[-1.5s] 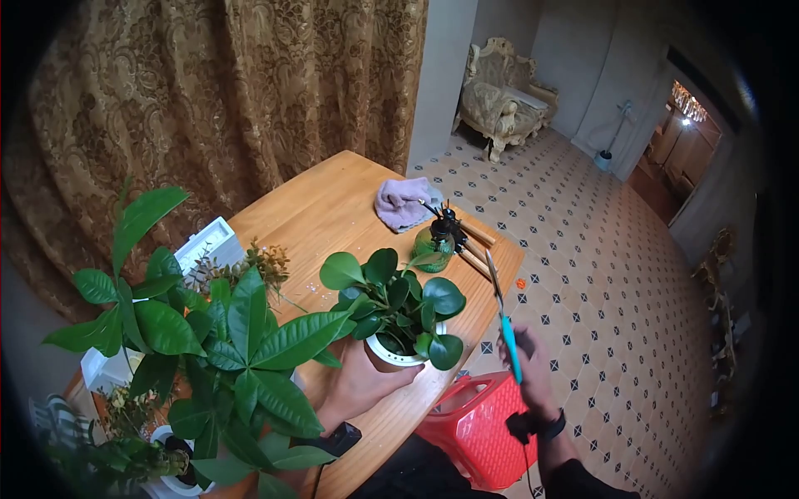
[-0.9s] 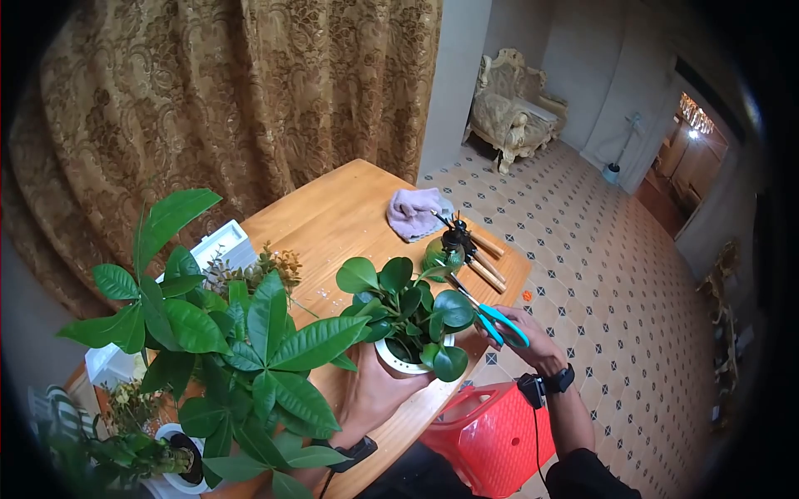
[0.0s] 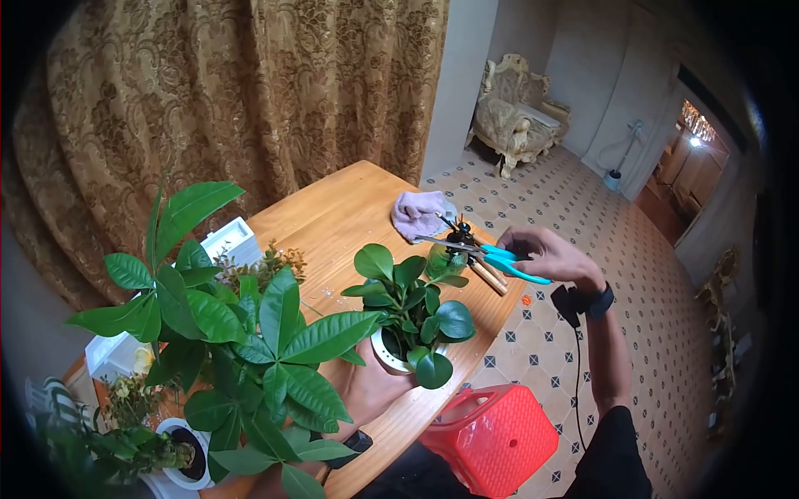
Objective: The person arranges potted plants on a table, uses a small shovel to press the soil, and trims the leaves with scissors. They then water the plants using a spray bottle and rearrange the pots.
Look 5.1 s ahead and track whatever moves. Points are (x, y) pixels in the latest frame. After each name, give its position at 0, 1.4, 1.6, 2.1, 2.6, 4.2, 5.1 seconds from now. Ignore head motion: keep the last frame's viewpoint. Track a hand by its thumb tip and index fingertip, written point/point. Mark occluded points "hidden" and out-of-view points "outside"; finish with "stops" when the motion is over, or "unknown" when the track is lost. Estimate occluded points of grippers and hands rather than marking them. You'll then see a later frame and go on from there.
teal-handled scissors: (489, 254) (453, 252) (453, 252) (467, 235) (441, 275) (464, 299) (486, 298)
left hand: (437, 370)/(398, 319) (419, 378)/(400, 323) stops
right hand: (512, 269)/(502, 254) (478, 260)/(464, 249) (477, 263)/(464, 254) (485, 249)/(474, 241) (468, 281)/(458, 267) (499, 315)/(489, 272) (523, 316)/(521, 277)

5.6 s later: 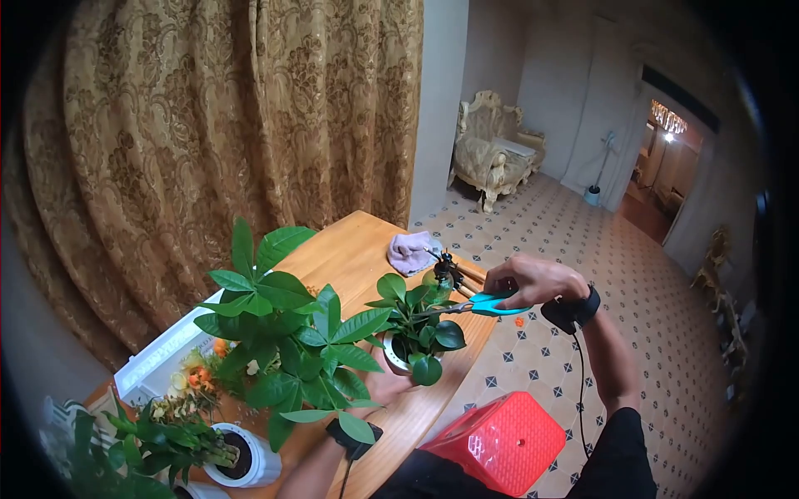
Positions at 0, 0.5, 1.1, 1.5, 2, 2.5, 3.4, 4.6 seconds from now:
teal-handled scissors: (474, 304) (470, 289) (473, 289) (476, 271) (462, 298) (464, 291) (457, 296) (435, 301)
right hand: (496, 311)/(491, 295) (488, 297)/(495, 283) (488, 299)/(494, 286) (488, 280)/(491, 276) (472, 299)/(472, 302) (475, 297)/(477, 301) (469, 300)/(466, 304) (452, 301)/(448, 303)

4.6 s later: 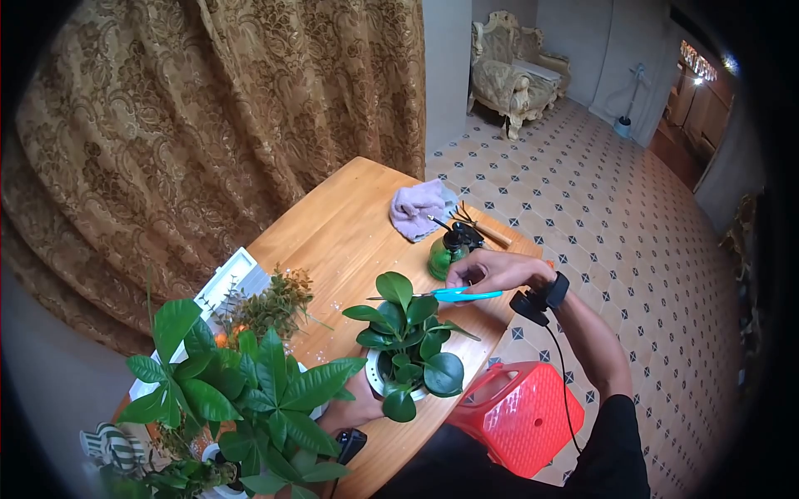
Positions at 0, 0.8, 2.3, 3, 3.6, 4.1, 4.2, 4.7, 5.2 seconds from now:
teal-handled scissors: (439, 296) (449, 278) (445, 346) (432, 343) (473, 369) (472, 371) (480, 375) (482, 399) (505, 367)
left hand: (415, 398)/(409, 337) (418, 399)/(411, 335) (430, 398)/(403, 336) (428, 400)/(401, 342) (425, 390)/(385, 338) (427, 392)/(387, 339) (425, 390)/(386, 339) (419, 383)/(382, 341) (418, 386)/(385, 339)
right hand: (460, 300)/(458, 295) (468, 288)/(463, 281) (481, 359)/(478, 315) (465, 354)/(466, 320) (496, 401)/(513, 369) (495, 400)/(509, 375) (501, 404)/(514, 379) (502, 416)/(511, 397) (517, 395)/(531, 368)

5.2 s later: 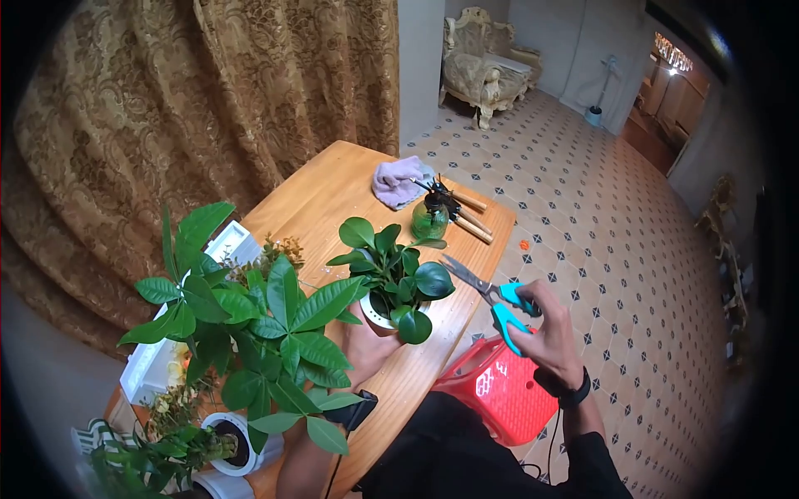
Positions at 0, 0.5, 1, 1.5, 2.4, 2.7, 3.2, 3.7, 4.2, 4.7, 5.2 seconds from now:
teal-handled scissors: (494, 297) (463, 228) (461, 225) (436, 276) (413, 348) (403, 354) (404, 347) (393, 362) (392, 363) (373, 352) (365, 355)
left hand: (415, 327)/(380, 283) (414, 330)/(380, 284) (417, 330)/(380, 283) (406, 325)/(380, 307) (335, 393)/(312, 379) (323, 375)/(320, 376) (302, 379)/(306, 361) (321, 384)/(314, 373) (321, 372)/(307, 356) stops
right hand: (510, 323)/(519, 296) (483, 245)/(490, 223) (481, 243)/(485, 231) (451, 310)/(449, 296) (414, 385)/(421, 360) (409, 388)/(416, 360) (413, 374)/(414, 354) (410, 386)/(401, 374) (410, 387)/(400, 377) (381, 383)/(383, 357) (374, 383)/(377, 357)

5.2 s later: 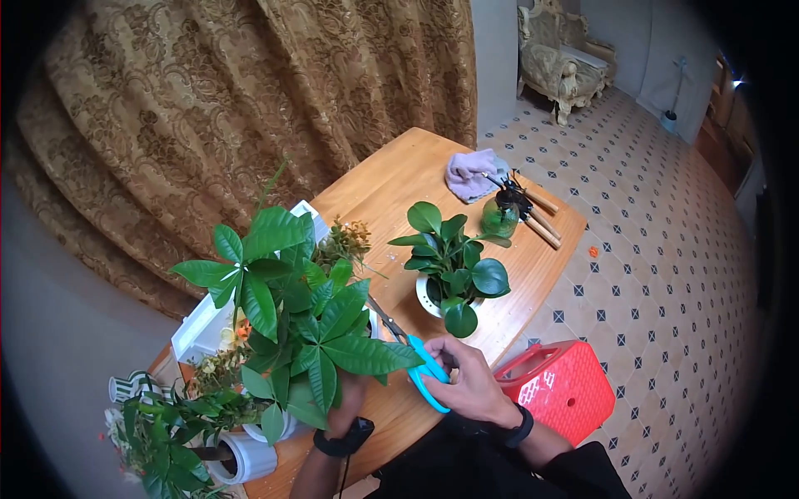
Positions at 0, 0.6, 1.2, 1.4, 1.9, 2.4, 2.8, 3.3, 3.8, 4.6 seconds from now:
teal-handled scissors: (412, 349) (422, 342) (418, 342) (418, 343) (420, 342) (426, 329) (413, 327) (411, 334) (429, 326) (430, 334)
tall money tree in white pot: (305, 319) (298, 317) (290, 323) (289, 324) (291, 321) (296, 314) (298, 312) (294, 312) (295, 308) (305, 309)
left hand: (370, 359)/(360, 340) (377, 356)/(369, 344) (389, 362)/(363, 334) (388, 359)/(363, 334) (384, 355)/(365, 333) (379, 362)/(364, 333) (383, 355)/(370, 336) (383, 353)/(366, 333) (387, 356)/(372, 337) (378, 358)/(345, 328)
right hand: (415, 379)/(424, 354) (428, 372)/(432, 353) (424, 373)/(427, 350) (426, 373)/(430, 350) (429, 374)/(433, 352) (433, 364)/(434, 345) (421, 360)/(422, 339) (419, 364)/(422, 346) (434, 359)/(433, 340) (436, 365)/(439, 344)

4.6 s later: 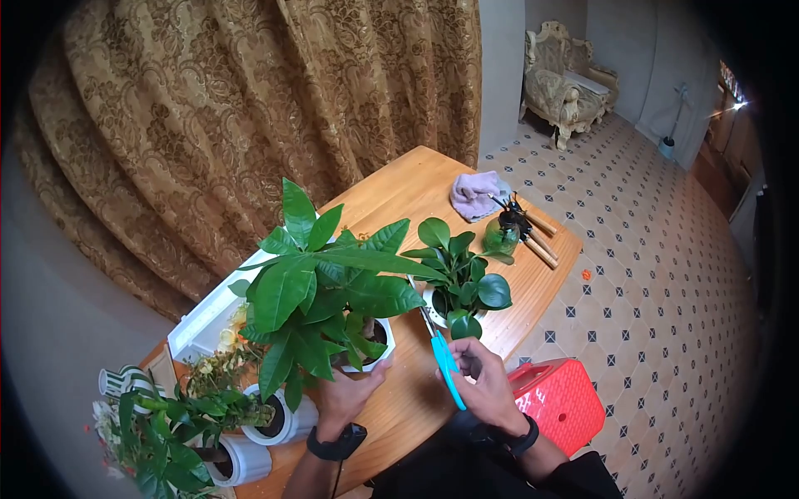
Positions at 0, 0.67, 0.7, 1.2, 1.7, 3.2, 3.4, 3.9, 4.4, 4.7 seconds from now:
teal-handled scissors: (437, 342) (432, 347) (434, 347) (468, 319) (452, 327) (435, 367) (447, 361) (455, 330) (440, 343) (443, 344)
left hand: (384, 364)/(353, 334) (394, 362)/(352, 332) (394, 362)/(352, 331) (382, 367)/(350, 333) (385, 368)/(353, 333) (392, 361)/(334, 327) (389, 364)/(350, 332) (390, 368)/(354, 338) (382, 362)/(372, 351) (384, 359)/(372, 348)
right hand: (442, 371)/(445, 352) (438, 375)/(440, 361) (440, 374)/(442, 360) (468, 356)/(476, 332) (456, 359)/(462, 339) (440, 393)/(446, 375) (449, 388)/(454, 369) (458, 366)/(463, 344) (443, 368)/(448, 347) (448, 366)/(451, 348)

